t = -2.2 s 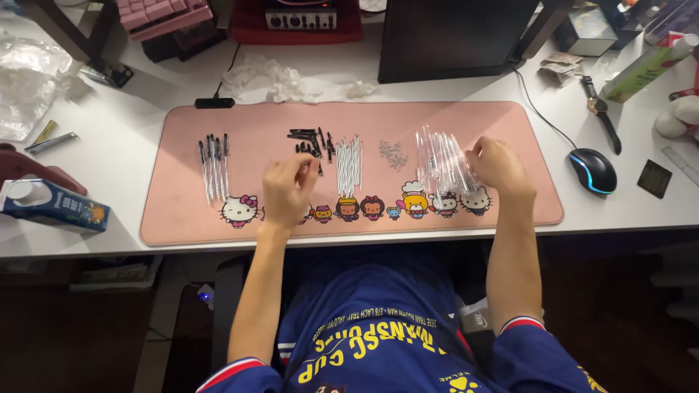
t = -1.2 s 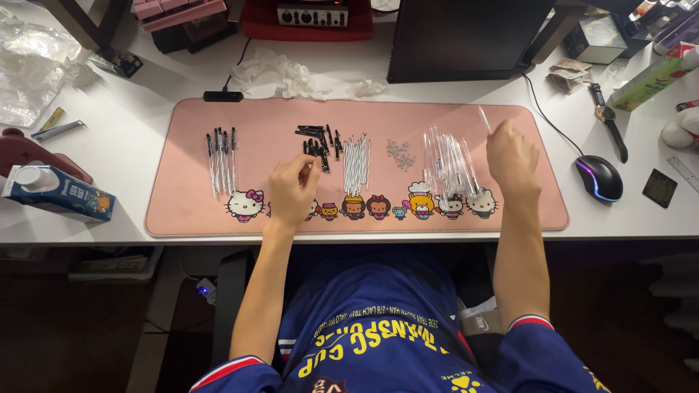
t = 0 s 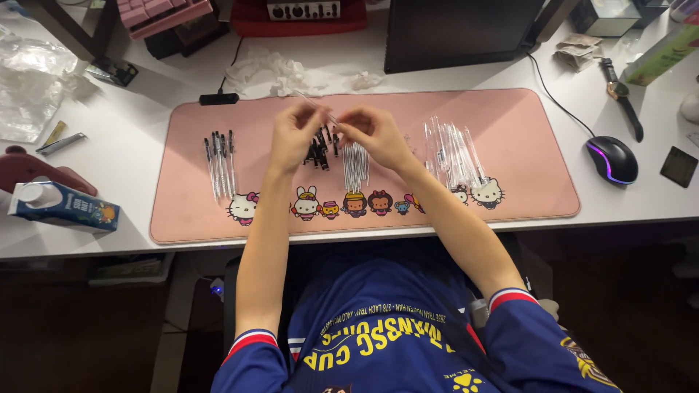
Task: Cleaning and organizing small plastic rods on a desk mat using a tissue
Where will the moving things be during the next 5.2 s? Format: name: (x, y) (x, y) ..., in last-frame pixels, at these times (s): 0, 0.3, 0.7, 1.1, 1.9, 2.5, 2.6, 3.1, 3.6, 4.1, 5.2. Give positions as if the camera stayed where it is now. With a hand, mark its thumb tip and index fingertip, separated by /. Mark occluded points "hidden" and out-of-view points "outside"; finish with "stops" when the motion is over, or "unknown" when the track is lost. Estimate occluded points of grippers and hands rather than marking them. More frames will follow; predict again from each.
clear plastic pen barrel: (331, 118) (262, 108) (261, 114) (254, 96) hidden hidden hidden (291, 92) (311, 86) hidden (347, 94)
crumpled white tissue: (311, 82) (311, 82) (288, 74) (291, 61) (302, 78) (293, 81) (292, 81) (322, 84) (329, 85) (333, 93) (340, 102)
left hand: (330, 108)/(331, 110) (242, 94)/(258, 95) (236, 95)/(253, 96) (250, 92)/(265, 92) (299, 92)/(296, 93) (292, 90)/(295, 89) (294, 87)/(297, 97) (297, 95)/(308, 80) (310, 99)/(303, 76) (328, 113)/(327, 97) (336, 110)/(336, 114)
right hand: (339, 129)/(337, 120) (327, 102)/(328, 91) (294, 87)/(286, 62) (310, 46)/(304, 42) (328, 71)/(327, 61) (313, 72)/(314, 66) (315, 73)/(307, 80) (353, 91)/(357, 84) (341, 99)/(337, 92) (333, 110)/(333, 105) (340, 105)/(336, 108)

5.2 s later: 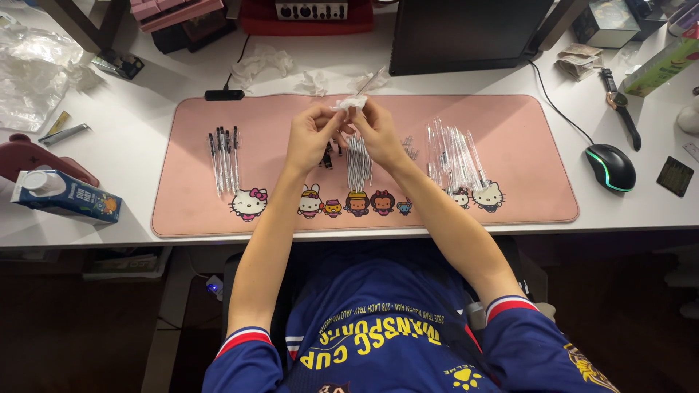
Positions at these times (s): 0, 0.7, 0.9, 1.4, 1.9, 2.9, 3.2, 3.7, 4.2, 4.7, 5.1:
crumpled white tissue: (351, 104) (356, 101) (356, 101) (356, 99) (358, 96) (357, 100) (360, 95) (361, 98) (361, 99) (374, 90) (376, 89)
left hand: (347, 112)/(345, 115) (347, 114)/(354, 121) (344, 112)/(354, 128) (349, 114)/(354, 134) (349, 114)/(350, 135) (351, 114)/(340, 122) (349, 111)/(342, 121) (349, 112)/(344, 122) stops
right hand: (350, 107)/(345, 109) (352, 103)/(351, 101) (349, 102)/(348, 100) (348, 98)/(347, 100) (356, 93)/(351, 90) (348, 97)/(347, 97) (355, 92)/(353, 93) (354, 98)/(352, 97) (354, 96)/(353, 94) (371, 86)/(367, 87) (369, 86)/(364, 88)

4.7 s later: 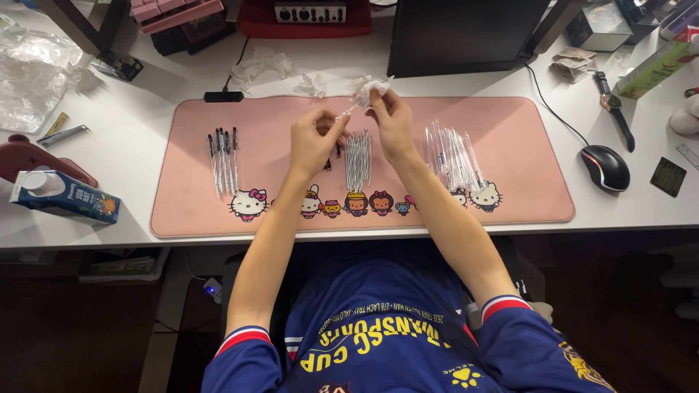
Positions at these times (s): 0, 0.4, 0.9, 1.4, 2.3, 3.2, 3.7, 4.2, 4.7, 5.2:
clear plastic pen barrel: (355, 107) (357, 106) (353, 108) (362, 99) (347, 108) (336, 97) (343, 116) (345, 117) (351, 117) (359, 112)
crumpled white tissue: (372, 92) (375, 91) (381, 88) (356, 106) (375, 92) (359, 97) (356, 105) (359, 104) (362, 102) (378, 91)
left hand: (350, 118)/(345, 122) (346, 111)/(348, 125) (351, 118)/(343, 118) (344, 112)/(350, 123) (347, 117)/(336, 110) (325, 103)/(333, 99) (344, 113)/(331, 114) (346, 118)/(332, 118) (349, 118)/(353, 127) (354, 127)/(347, 128)
right hand: (370, 88)/(365, 89) (368, 88)/(363, 90) (383, 86)/(376, 88) (346, 106)/(345, 104) (376, 88)/(372, 88) (362, 96)/(356, 93) (350, 105)/(347, 103) (352, 103)/(349, 99) (355, 101)/(352, 94) (379, 88)/(373, 89)

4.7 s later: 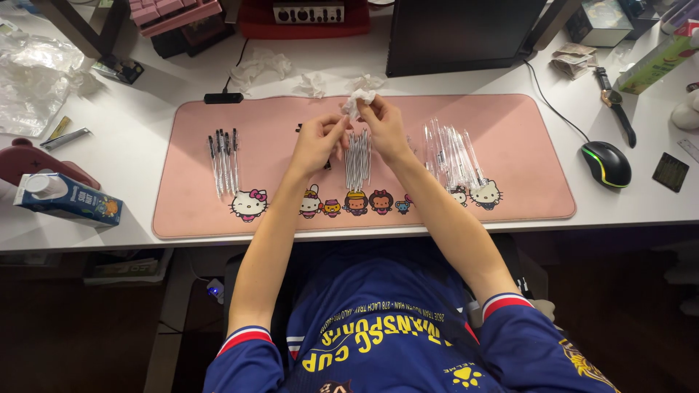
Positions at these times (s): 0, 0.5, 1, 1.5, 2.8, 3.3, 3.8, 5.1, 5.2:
clear plastic pen barrel: (349, 116) (357, 111) (354, 116) (357, 111) (319, 90) (313, 92) (325, 99) stops
crumpled white tissue: (359, 100) (375, 89) (361, 99) (370, 90) (357, 83) (349, 83) stops
left hand: (348, 117)/(352, 126) (353, 125)/(346, 127) (353, 123)/(344, 124) (354, 125)/(346, 125) (317, 102)/(322, 107) (317, 102)/(319, 99) (322, 106)/(327, 106) stops
right hand: (353, 100)/(351, 93) (378, 86)/(372, 87) (353, 94)/(349, 95) (368, 83)/(360, 88) (357, 83)/(365, 82) (354, 83)/(356, 78) (411, 128)/(412, 130) (418, 158)/(422, 156) (418, 159)/(423, 156)

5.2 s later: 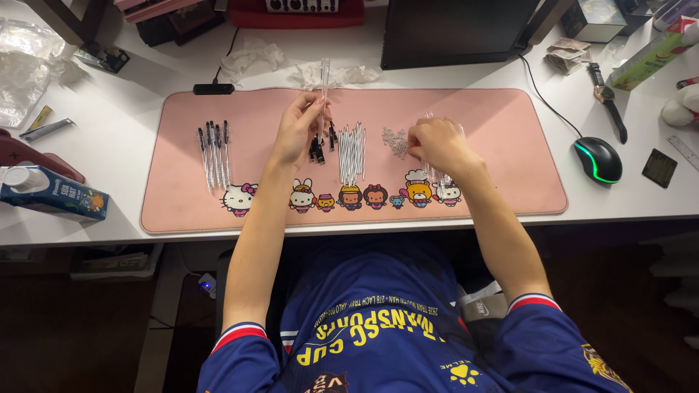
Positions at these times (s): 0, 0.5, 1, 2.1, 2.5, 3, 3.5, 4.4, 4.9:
clear plastic pen barrel: (324, 93) (324, 93) (332, 99) (355, 118) (353, 118) (351, 117) (348, 118) (274, 124) (274, 128)
small metal spring: hidden hidden (381, 104) (372, 92) (369, 95) (364, 93) hidden hidden hidden
left hand: (321, 98)/(325, 101) (321, 99)/(325, 102) (329, 105)/(333, 105) (351, 127)/(353, 133) (351, 127)/(354, 129) (348, 124)/(350, 125) (345, 122)/(349, 124) (273, 123)/(267, 127) (280, 103)/(264, 110)
right hand: (414, 154)/(419, 151) (409, 145)/(415, 141) (381, 114)/(378, 103) (374, 87)/(376, 85) (371, 89)/(372, 86) (367, 92)/(366, 87) (356, 101)/(357, 91) (369, 142)/(375, 144) (368, 140)/(376, 140)

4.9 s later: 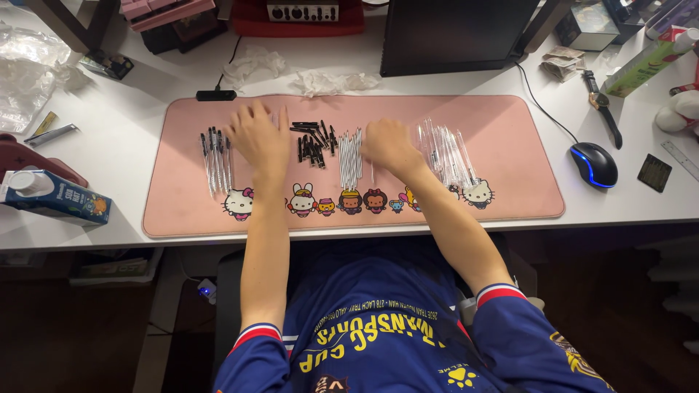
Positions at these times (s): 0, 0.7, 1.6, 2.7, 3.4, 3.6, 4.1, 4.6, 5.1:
crumpled white tissue: (346, 82) (346, 82) (354, 73) (352, 101) (356, 103) (363, 100) (359, 104) (346, 111) (348, 109)
thin white pen refill: (371, 166) (334, 101) (310, 82) (346, 118) (343, 118) (348, 115) (344, 112) (324, 120) (319, 113)
left hand: (282, 109)/(266, 115) (335, 114)/(340, 120) (315, 103)/(323, 112) (346, 123)/(349, 132) (345, 120)/(345, 127) (345, 122)/(345, 128) (341, 119)/(338, 118) (344, 113)/(339, 104) (336, 109)/(334, 104)
right hand: (369, 146)/(376, 146) (340, 80)/(339, 88) (363, 73)/(364, 71) (353, 92)/(349, 92) (352, 96)/(349, 95) (359, 90)/(356, 91) (354, 94)/(353, 93) (348, 106)/(344, 97) (352, 100)/(348, 97)

